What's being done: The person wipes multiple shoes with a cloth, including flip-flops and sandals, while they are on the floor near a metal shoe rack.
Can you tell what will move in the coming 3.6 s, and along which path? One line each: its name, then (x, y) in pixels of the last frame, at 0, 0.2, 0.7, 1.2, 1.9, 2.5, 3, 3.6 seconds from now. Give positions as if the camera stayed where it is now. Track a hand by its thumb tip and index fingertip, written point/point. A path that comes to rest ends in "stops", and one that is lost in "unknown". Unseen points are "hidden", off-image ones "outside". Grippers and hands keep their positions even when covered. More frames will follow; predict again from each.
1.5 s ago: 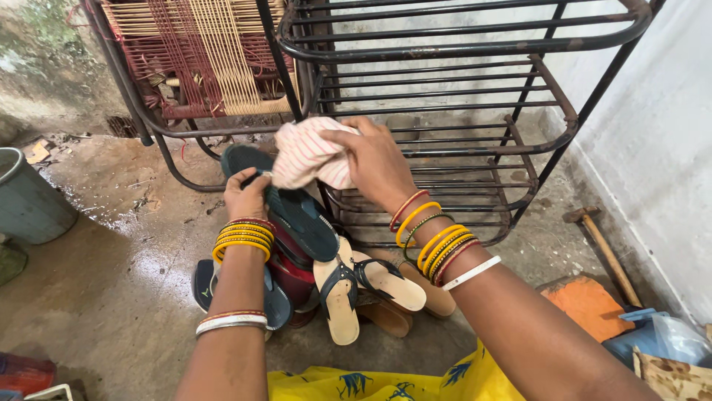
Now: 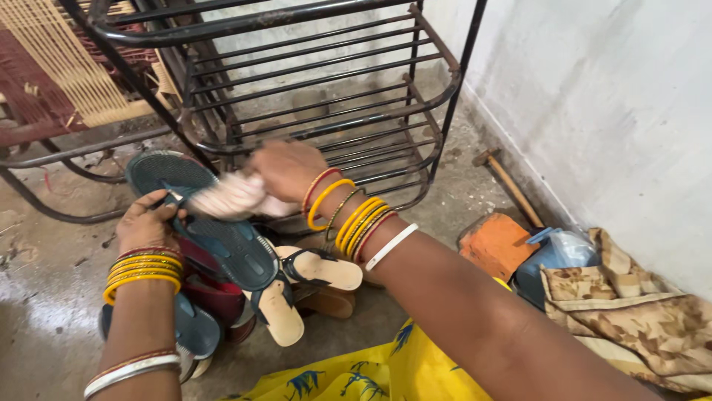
dark teal flip-flop: (205, 219) (202, 223) (208, 230) (209, 227) (215, 227) (230, 232) (228, 233) (223, 227)
white cloth with red stripes: (236, 196) (238, 186) (195, 146) (184, 137) (280, 209) (204, 135) (195, 139) (257, 210)
left hand: (172, 205)/(163, 192) (173, 206)/(163, 193) (179, 208)/(171, 196) (183, 208)/(175, 197) (186, 209)/(178, 198) (198, 210)/(191, 198) (201, 210)/(192, 198) (193, 208)/(184, 197)
right hand: (260, 181)/(243, 177) (260, 156)/(228, 151) (244, 143)/(211, 134) (239, 140)/(210, 130) (273, 181)/(259, 186) (253, 135)/(227, 125) (240, 127)/(212, 122) (282, 178)/(255, 190)

